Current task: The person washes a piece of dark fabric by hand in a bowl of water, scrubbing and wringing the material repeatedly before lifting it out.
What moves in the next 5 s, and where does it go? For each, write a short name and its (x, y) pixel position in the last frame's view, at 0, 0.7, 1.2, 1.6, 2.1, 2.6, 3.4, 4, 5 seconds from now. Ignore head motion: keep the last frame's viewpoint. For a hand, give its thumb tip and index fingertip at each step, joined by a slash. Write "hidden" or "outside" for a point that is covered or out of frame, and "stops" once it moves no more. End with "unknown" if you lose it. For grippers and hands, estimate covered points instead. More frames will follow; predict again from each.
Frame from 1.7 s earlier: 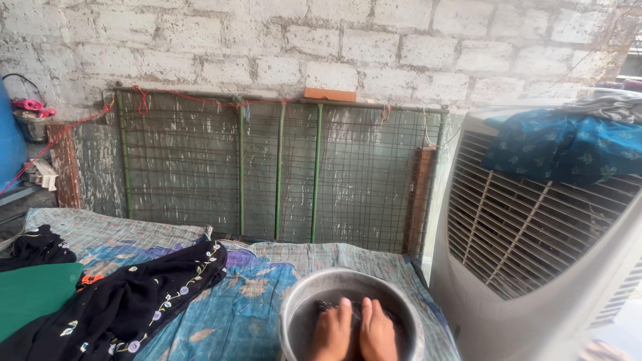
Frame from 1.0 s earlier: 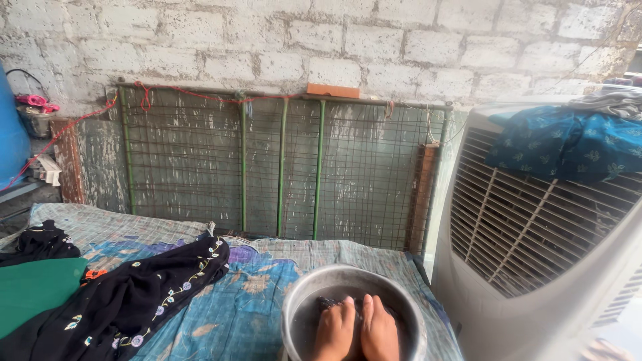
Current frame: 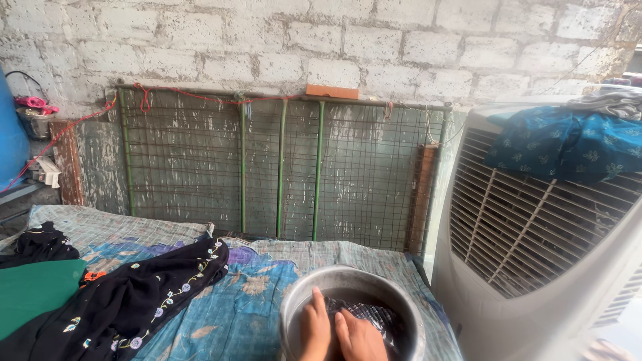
dark patterned fabric: (361, 319) (361, 319) (351, 322) (353, 316) (352, 319) (357, 316) (364, 273) (354, 310) (357, 313)
left hand: (319, 294)/(325, 308) (316, 290)/(325, 309) (337, 297)/(341, 316) (304, 288)/(313, 297) (353, 305)/(352, 295) (346, 287)/(339, 297) (333, 217)/(332, 219) (329, 284)/(329, 295) (355, 291)/(361, 296)
right hand: (339, 314)/(340, 318) (336, 318)/(338, 319) (362, 302)/(361, 309) (332, 321)/(334, 324) (357, 309)/(359, 308) (369, 333)/(378, 305) (384, 209)/(381, 204) (365, 281)/(368, 281) (374, 288)/(367, 288)

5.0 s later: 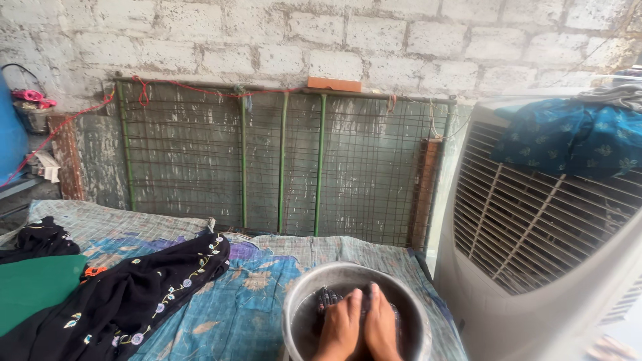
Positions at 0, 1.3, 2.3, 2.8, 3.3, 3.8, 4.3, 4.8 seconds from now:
left hand: (357, 294)/(363, 298) (337, 287)/(341, 304) (352, 297)/(352, 315) (349, 296)/(348, 315) (333, 289)/(335, 305) (341, 287)/(337, 300) (335, 281)/(338, 284) (343, 290)/(347, 296)
right hand: (376, 289)/(369, 290) (356, 296)/(349, 306) (372, 294)/(364, 307) (367, 293)/(359, 303) (349, 300)/(343, 306) (356, 295)/(351, 298) (353, 297)/(348, 303) (362, 295)/(358, 300)

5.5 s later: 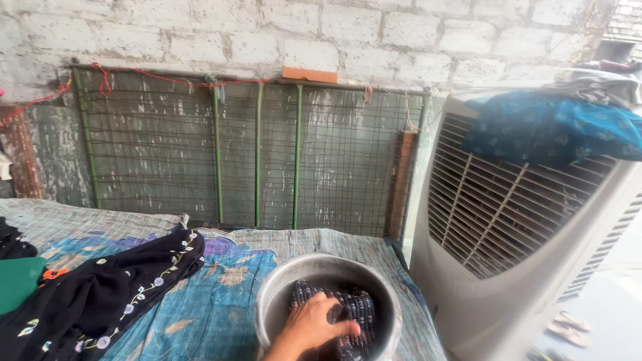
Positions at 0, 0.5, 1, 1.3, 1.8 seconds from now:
left hand: (359, 331)/(338, 300) (317, 350)/(327, 335) (339, 275)/(332, 271) (326, 258)/(325, 251) (358, 319)/(356, 292)
right hand: (360, 357)/(369, 337) (361, 335)/(372, 300) (356, 328)/(364, 287) (378, 273)/(377, 270) (359, 317)/(354, 290)

